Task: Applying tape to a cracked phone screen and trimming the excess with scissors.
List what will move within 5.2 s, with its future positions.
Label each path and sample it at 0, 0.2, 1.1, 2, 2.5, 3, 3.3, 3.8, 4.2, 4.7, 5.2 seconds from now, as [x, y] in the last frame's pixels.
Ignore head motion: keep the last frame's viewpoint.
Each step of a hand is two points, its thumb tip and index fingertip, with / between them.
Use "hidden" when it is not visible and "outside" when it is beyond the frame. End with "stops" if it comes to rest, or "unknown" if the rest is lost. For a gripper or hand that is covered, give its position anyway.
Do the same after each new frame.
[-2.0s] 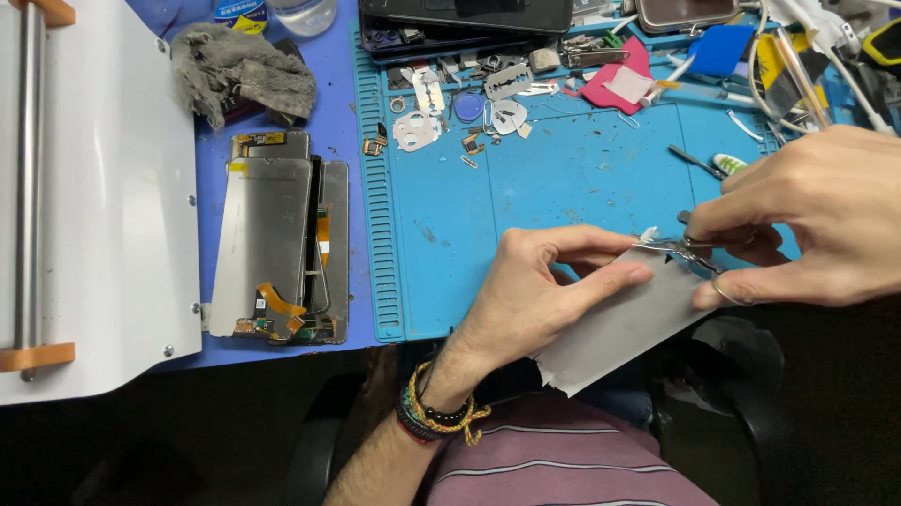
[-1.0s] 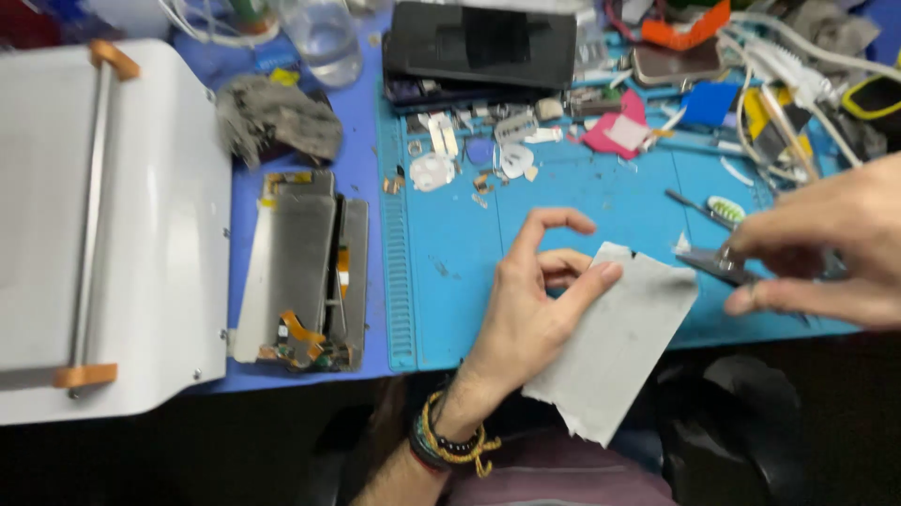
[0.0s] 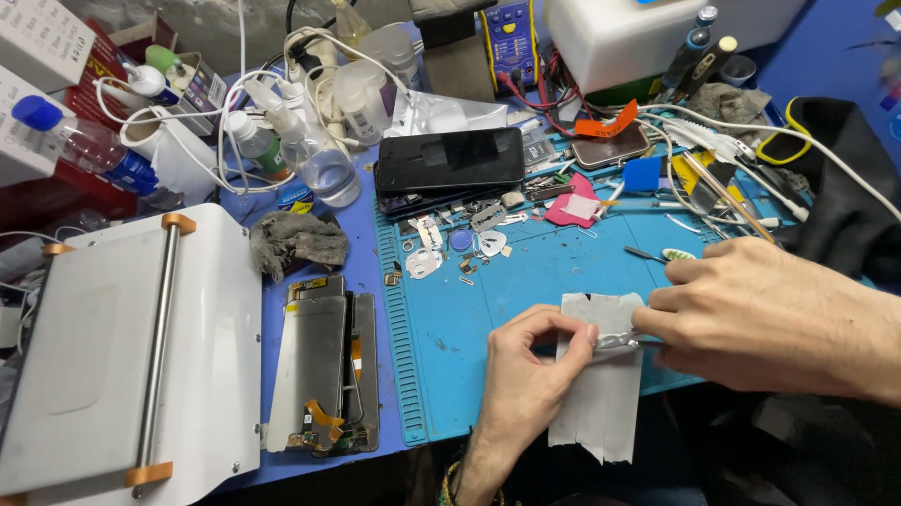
phone screen covered in white tape: [597, 379] [589, 380] [594, 369] [593, 374] [600, 377] [601, 364] [601, 368] [601, 360] [601, 355] [599, 387] [652, 259]
small metal scissors: [626, 342] [634, 328] [610, 353] [703, 339] [861, 446] outside outside [893, 468] [795, 402] [636, 295] [794, 220]
left hand: [587, 327]/[589, 340] [592, 329]/[593, 339] [580, 321]/[587, 316] [595, 333]/[591, 330] [605, 339]/[602, 336] [592, 330]/[592, 328] [588, 335]/[585, 327] [587, 329]/[585, 324] [590, 320]/[539, 308] [597, 346]/[553, 319] [470, 304]/[554, 280]
right hand: [661, 366]/[684, 333] [654, 363]/[649, 314] [616, 334]/[600, 322] [713, 313]/[665, 298] unknown

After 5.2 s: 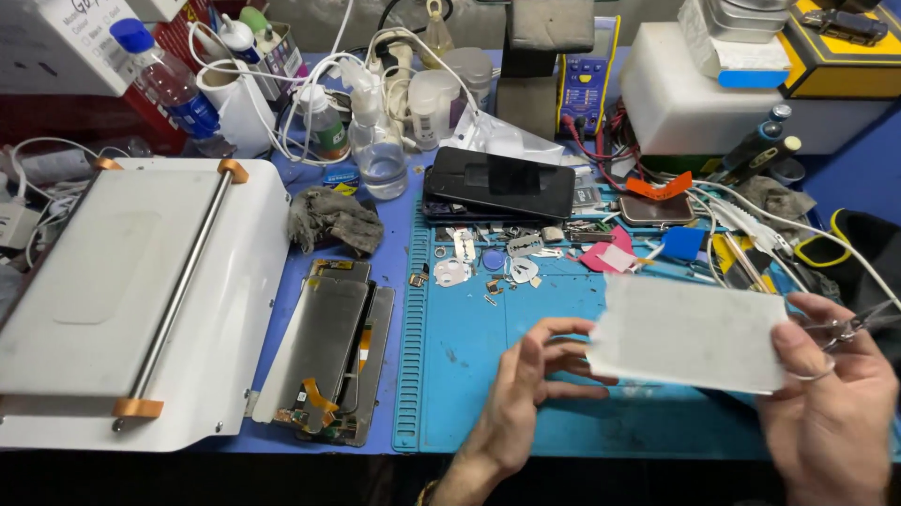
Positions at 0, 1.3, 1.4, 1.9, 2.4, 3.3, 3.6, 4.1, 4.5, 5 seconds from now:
phone screen covered in white tape: [690, 335] [605, 412] [604, 415] [582, 421] [583, 385] [581, 391] [582, 392] [584, 389] [584, 389] [576, 378]
small metal scissors: [845, 332] [666, 339] [663, 335] [665, 349] [686, 319] [689, 337] [695, 352] [691, 358] [685, 351] [682, 362]
left hand: [527, 336]/[598, 331] [605, 358]/[586, 372] [612, 363]/[596, 376] [592, 348]/[562, 374] [600, 357]/[595, 345] [596, 354]/[585, 331] [599, 357]/[588, 334] [599, 353]/[589, 331] [600, 355]/[590, 335] [592, 354]/[588, 317]
right hand: [780, 329]/[799, 299] [621, 363]/[642, 295] [616, 349]/[632, 301] [615, 369]/[622, 313] [630, 342]/[641, 304] [654, 350]/[653, 312] [659, 358]/[660, 316] [706, 344]/[661, 317] [674, 368]/[685, 338] [672, 399]/[676, 353]

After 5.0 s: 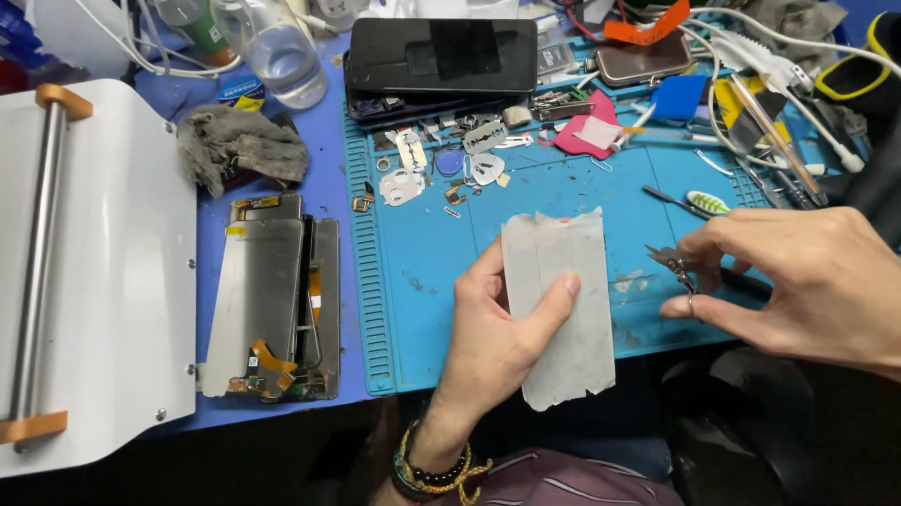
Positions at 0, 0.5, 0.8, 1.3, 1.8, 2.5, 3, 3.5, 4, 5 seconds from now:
phone screen covered in white tape: [559, 308] [560, 316] [563, 318] [564, 318] [568, 321] [567, 320] [569, 322] stops
small metal scissors: [679, 268] [649, 260] [638, 259] [642, 261] [657, 270] [643, 267] [659, 271] [709, 257] [683, 240] [665, 287]
left hand: [575, 278]/[568, 233] [577, 287]/[569, 249] [578, 291]/[570, 256] [577, 295]/[572, 260] [583, 298]/[587, 248] [579, 297]/[579, 251] [582, 301]/[584, 254] [586, 304]/[593, 250] [585, 291]/[580, 253] [588, 302]/[589, 259]
right hand: [667, 311]/[671, 260] [632, 305]/[661, 264] [623, 301]/[653, 262] [632, 304]/[652, 262] [647, 320]/[663, 273] [627, 318]/[642, 269] [644, 312]/[682, 281] [683, 313]/[694, 232] [610, 273]/[647, 244] [651, 346]/[683, 310]

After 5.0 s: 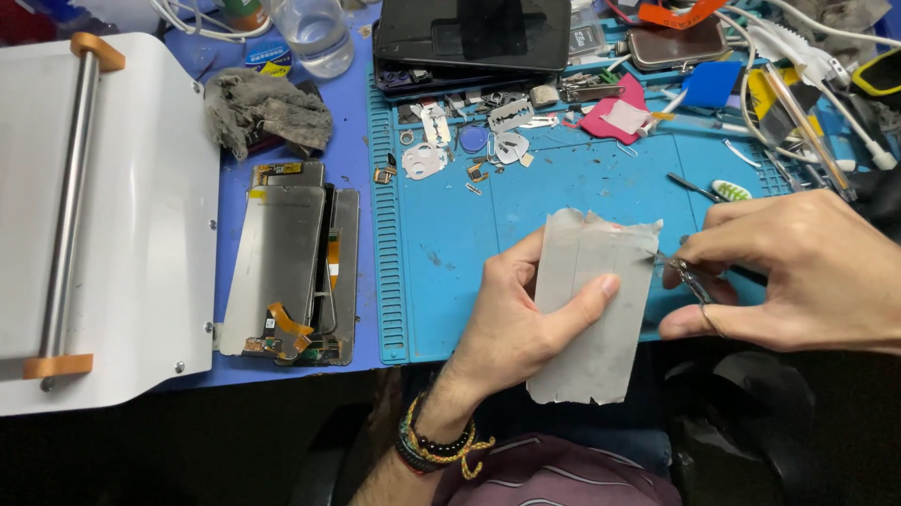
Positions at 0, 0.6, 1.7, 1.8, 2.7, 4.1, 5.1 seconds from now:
phone screen covered in white tape: [593, 306] [596, 319] [597, 317] [598, 317] [600, 317] stops
small metal scissors: [686, 273] [697, 268] [695, 265] [695, 266] [698, 259] [677, 264] [667, 266]
left hand: [611, 282]/[614, 239] [621, 296]/[631, 240] [621, 297]/[622, 217] [626, 301]/[629, 221] [625, 299]/[627, 220] [631, 302]/[637, 228] [631, 310]/[636, 230]
right hand: [667, 332]/[701, 297] [692, 334]/[673, 280] [701, 336]/[676, 264] [698, 332]/[673, 260] [715, 317]/[666, 242] [694, 331]/[643, 243] [672, 335]/[645, 242]

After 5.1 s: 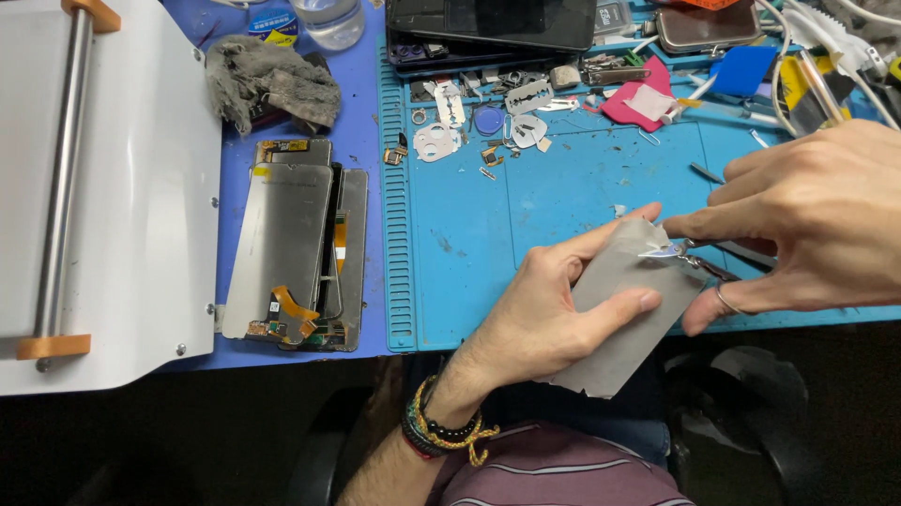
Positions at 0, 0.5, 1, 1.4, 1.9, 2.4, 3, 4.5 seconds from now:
phone screen covered in white tape: [624, 309] [622, 308] [618, 316] [620, 309] [618, 315] [618, 316] [644, 314] [631, 308]
small metal scissors: [686, 256] [690, 249] [684, 253] [746, 226] [674, 253] [684, 247] [723, 242] [697, 244]
left hand: [652, 300]/[661, 217] [652, 294]/[658, 217] [653, 300]/[658, 198] [648, 286]/[626, 166] [652, 302]/[628, 164] [655, 301]/[623, 163] [664, 302]/[635, 271] [656, 299]/[646, 250]
right hand: [687, 327]/[663, 230] [706, 308]/[662, 226] [692, 320]/[659, 232] [745, 318]/[700, 205] [681, 326]/[655, 239] [694, 309]/[647, 240] [730, 327]/[697, 222] [687, 323]/[710, 253]

